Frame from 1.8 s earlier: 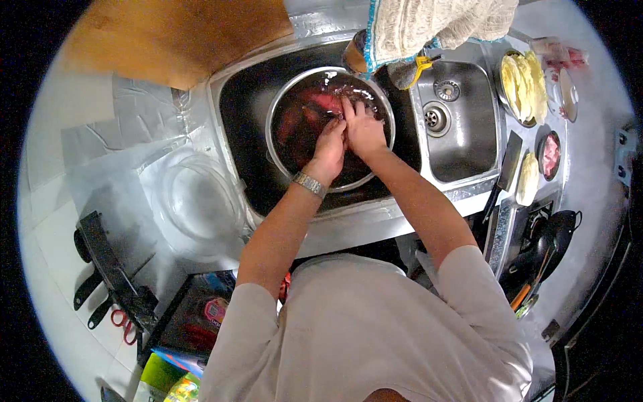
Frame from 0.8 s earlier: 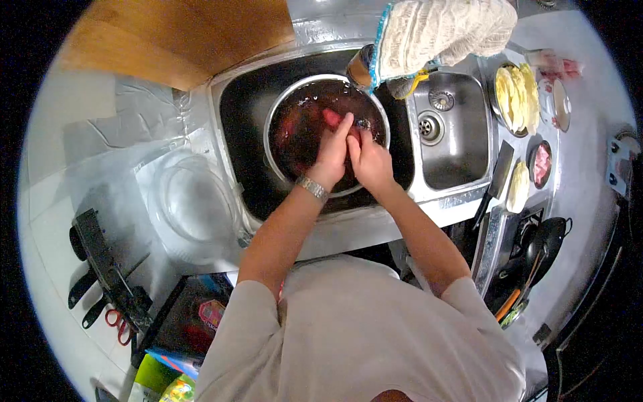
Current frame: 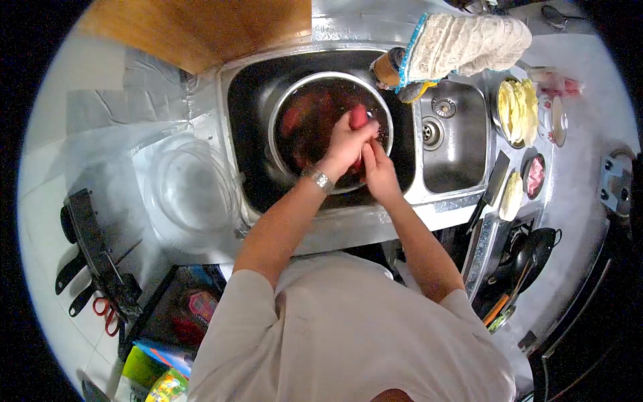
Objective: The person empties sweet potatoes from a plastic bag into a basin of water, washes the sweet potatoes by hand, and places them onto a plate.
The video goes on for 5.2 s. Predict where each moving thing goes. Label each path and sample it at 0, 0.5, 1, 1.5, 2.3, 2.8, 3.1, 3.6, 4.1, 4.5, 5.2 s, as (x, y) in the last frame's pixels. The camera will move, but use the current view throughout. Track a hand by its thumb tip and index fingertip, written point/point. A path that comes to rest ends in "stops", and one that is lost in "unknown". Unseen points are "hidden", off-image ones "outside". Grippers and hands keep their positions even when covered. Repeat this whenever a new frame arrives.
slender red sweet potato: (359, 129) (368, 157) (365, 141) (366, 149) (359, 146) (366, 150) (361, 152) (362, 152) (364, 161) (370, 167) (352, 142)
left hand: (371, 121)/(370, 122) (373, 170)/(378, 137) (379, 132)/(369, 120) (369, 119)/(368, 120) (343, 104)/(362, 121) (369, 133)/(366, 125) (343, 114)/(361, 126) (375, 144)/(360, 127) (357, 126)/(367, 135) (368, 143)/(373, 144) (373, 141)/(354, 131)
right hand: (367, 146)/(374, 134) (381, 152)/(374, 158) (361, 168)/(366, 159) (365, 177)/(360, 167) (357, 167)/(372, 143) (352, 173)/(360, 149) (350, 177)/(361, 156) (372, 178)/(383, 150) (361, 184)/(373, 154) (365, 184)/(378, 159) (363, 172)/(372, 159)

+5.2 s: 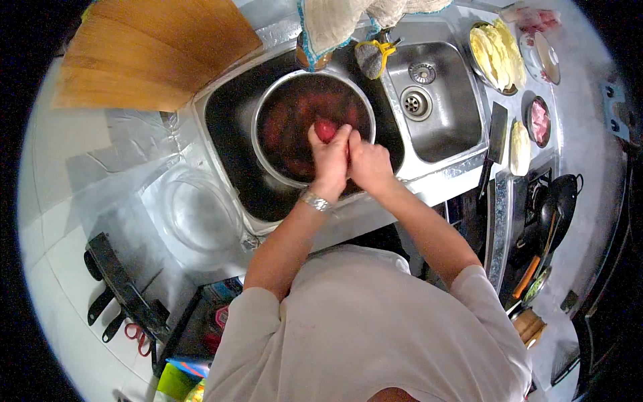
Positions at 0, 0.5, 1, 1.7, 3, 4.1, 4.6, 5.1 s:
slender red sweet potato: (328, 133) (342, 130) (326, 103) (332, 118) (329, 126) (341, 129) (333, 162) (330, 145)
left hand: (345, 126)/(327, 121) (333, 100)/(337, 104) (325, 121)/(327, 97) (336, 102)/(326, 98) (308, 91)/(325, 103) (330, 107)/(332, 94) (323, 123)/(326, 127) (323, 111)/(328, 113)
right hand: (347, 159)/(352, 143) (343, 153)/(344, 144) (343, 129)/(336, 102) (339, 141)/(346, 118) (327, 130)/(325, 132) (359, 112)/(336, 131) (344, 138)/(328, 172) (338, 141)/(334, 145)

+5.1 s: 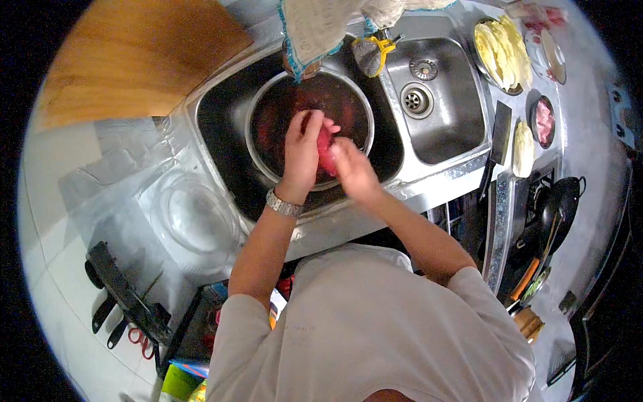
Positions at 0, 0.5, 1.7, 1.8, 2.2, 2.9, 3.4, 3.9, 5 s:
slender red sweet potato: (325, 150) (326, 131) (326, 139) (320, 138) (326, 155) (318, 99) (338, 135) (320, 116) (318, 109)
left hand: (318, 114)/(322, 116) (342, 142)/(306, 104) (297, 102)/(314, 109) (300, 102)/(312, 110) (306, 125)/(313, 130) (336, 113)/(323, 107) (328, 95)/(334, 100) (318, 120)/(320, 112) (280, 76)/(298, 73)
right hand: (333, 146)/(330, 149) (351, 119)/(336, 154) (337, 116)/(314, 140) (325, 130)/(315, 137) (321, 168)/(329, 138) (331, 118)/(333, 94) (333, 141)/(328, 131) (323, 137)/(325, 107) (374, 72)/(374, 68)

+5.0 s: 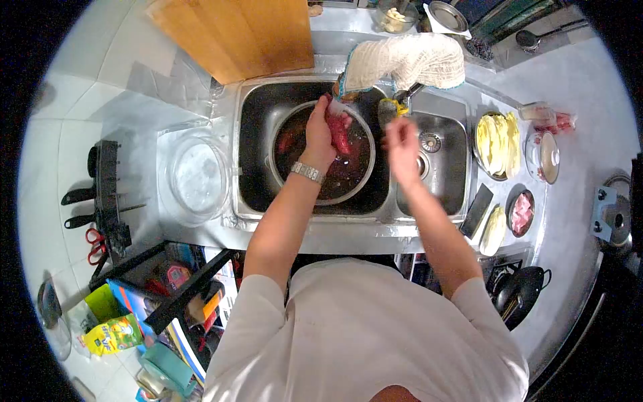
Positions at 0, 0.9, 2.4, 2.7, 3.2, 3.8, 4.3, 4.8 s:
slender red sweet potato: (339, 134) (320, 111) (313, 107) (322, 127) (321, 118) (315, 114) (313, 108) (306, 118)
left hand: (324, 98)/(336, 102) (330, 110)/(325, 105) (324, 104)/(335, 105) (323, 94)/(326, 106) (321, 93)/(328, 101) (305, 88)/(313, 96) (299, 84)/(306, 90) (313, 117)/(312, 107)
right hand: (388, 123)/(390, 121) (340, 116)/(328, 123) (330, 116)/(336, 115) (331, 97)/(317, 115) (328, 116)/(330, 122) (330, 131)/(325, 126) (335, 117)/(330, 126) (332, 108)/(319, 110)

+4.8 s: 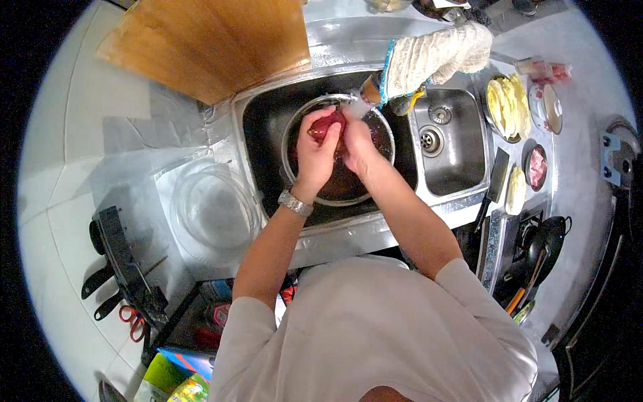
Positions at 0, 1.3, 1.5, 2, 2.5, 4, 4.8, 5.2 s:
slender red sweet potato: (327, 126) (216, 221) (222, 225) (219, 217) (204, 214) stops
plump reddish-brown sweet potato: hidden hidden hidden (325, 141) (341, 152) (349, 152) (353, 146) (350, 146)
left hand: (336, 123)/(332, 112) (224, 192)/(214, 199) (226, 197)/(217, 203) (222, 202)/(205, 185) (334, 133)/(332, 131) (341, 124)/(348, 127) (340, 127)/(347, 124) (351, 132)/(345, 123)
right hand: (347, 106)/(332, 111) (422, 99)/(421, 88) (426, 103)/(425, 86) (327, 151)/(337, 127) (348, 167)/(342, 158) (350, 175)/(350, 168) (357, 169)/(368, 145) (354, 169)/(364, 145)

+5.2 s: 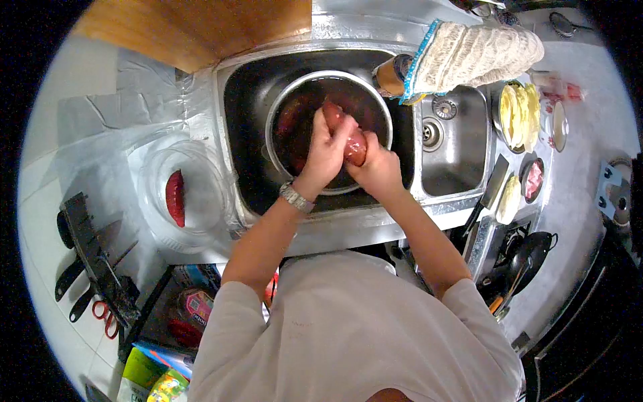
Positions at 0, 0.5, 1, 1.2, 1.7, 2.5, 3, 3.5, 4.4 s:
plump reddish-brown sweet potato: (347, 134) (336, 109) (333, 126) (336, 133) (337, 110) (335, 114) (347, 142) (340, 131) (332, 116)
left hand: (350, 119)/(344, 107) (331, 117)/(321, 109) (330, 99)/(336, 105) (335, 102)/(338, 107) (341, 118)/(341, 119) (344, 119)/(337, 118) (354, 153)/(348, 128) (332, 101)/(335, 102) (347, 111)/(332, 113)
right hand: (347, 160)/(362, 134) (341, 123)/(350, 100) (326, 145)/(329, 128) (336, 150)/(333, 142) (344, 126)/(352, 112) (347, 143)/(354, 112) (362, 144)/(356, 127) (340, 154)/(344, 144) (354, 135)/(358, 126)

